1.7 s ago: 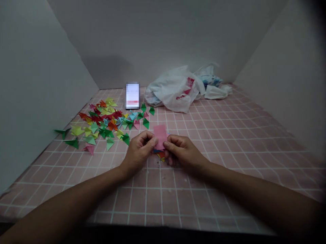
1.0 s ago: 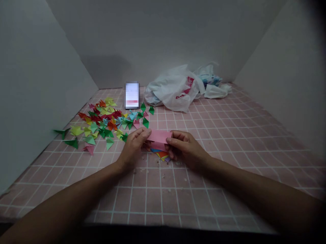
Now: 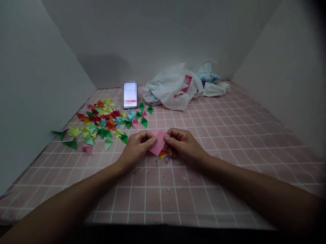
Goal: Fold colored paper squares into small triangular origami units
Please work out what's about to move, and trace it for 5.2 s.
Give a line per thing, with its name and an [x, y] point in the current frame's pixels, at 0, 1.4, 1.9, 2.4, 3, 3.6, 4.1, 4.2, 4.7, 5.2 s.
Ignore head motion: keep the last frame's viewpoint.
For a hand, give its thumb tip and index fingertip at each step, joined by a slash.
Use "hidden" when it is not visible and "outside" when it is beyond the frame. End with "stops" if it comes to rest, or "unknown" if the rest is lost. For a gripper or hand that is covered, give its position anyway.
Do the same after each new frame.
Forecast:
left hand: [160, 138]/[155, 143] [162, 138]/[160, 146] [162, 139]/[158, 145] [160, 138]/[154, 144] [163, 141]/[156, 146] [162, 141]/[158, 146] [163, 144]/[157, 148] [163, 145]/[157, 149] [163, 143]/[158, 147] [163, 141]/[158, 146]
right hand: [162, 137]/[165, 142] [165, 142]/[165, 142] [164, 142]/[165, 141] [165, 141]/[167, 139] [162, 138]/[168, 147] [164, 133]/[170, 147] [161, 142]/[173, 150] [161, 142]/[174, 150] [164, 133]/[173, 147] [159, 141]/[171, 151]

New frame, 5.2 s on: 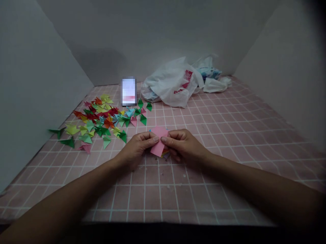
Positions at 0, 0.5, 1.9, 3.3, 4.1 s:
left hand: [162, 138]/[157, 143] [163, 138]/[159, 144] [162, 141]/[158, 141] [158, 141]/[153, 138] [157, 137]/[153, 134]
right hand: [158, 139]/[170, 149] [167, 124]/[170, 143] [159, 139]/[163, 138] [162, 142]/[163, 140] [162, 145]/[161, 142]

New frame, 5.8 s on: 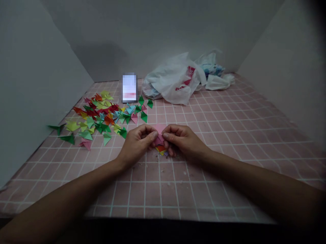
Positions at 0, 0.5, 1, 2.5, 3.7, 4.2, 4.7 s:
right hand: [161, 135]/[165, 139] [161, 134]/[162, 136] [162, 132]/[163, 135] [165, 132]/[165, 130] [163, 132]/[166, 134] [160, 136]/[163, 141] [162, 133]/[166, 140]

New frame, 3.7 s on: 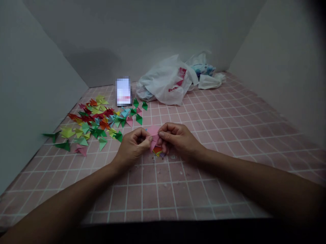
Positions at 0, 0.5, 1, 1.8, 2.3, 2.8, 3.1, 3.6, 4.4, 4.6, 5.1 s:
right hand: [157, 134]/[160, 136] [154, 138]/[158, 143] [156, 134]/[160, 142] [154, 137]/[159, 145] [154, 137]/[160, 144] [155, 138]/[160, 146] [155, 139]/[160, 147] [154, 137]/[160, 147] [154, 136]/[159, 145] [155, 136]/[160, 143] [157, 141]/[153, 135]

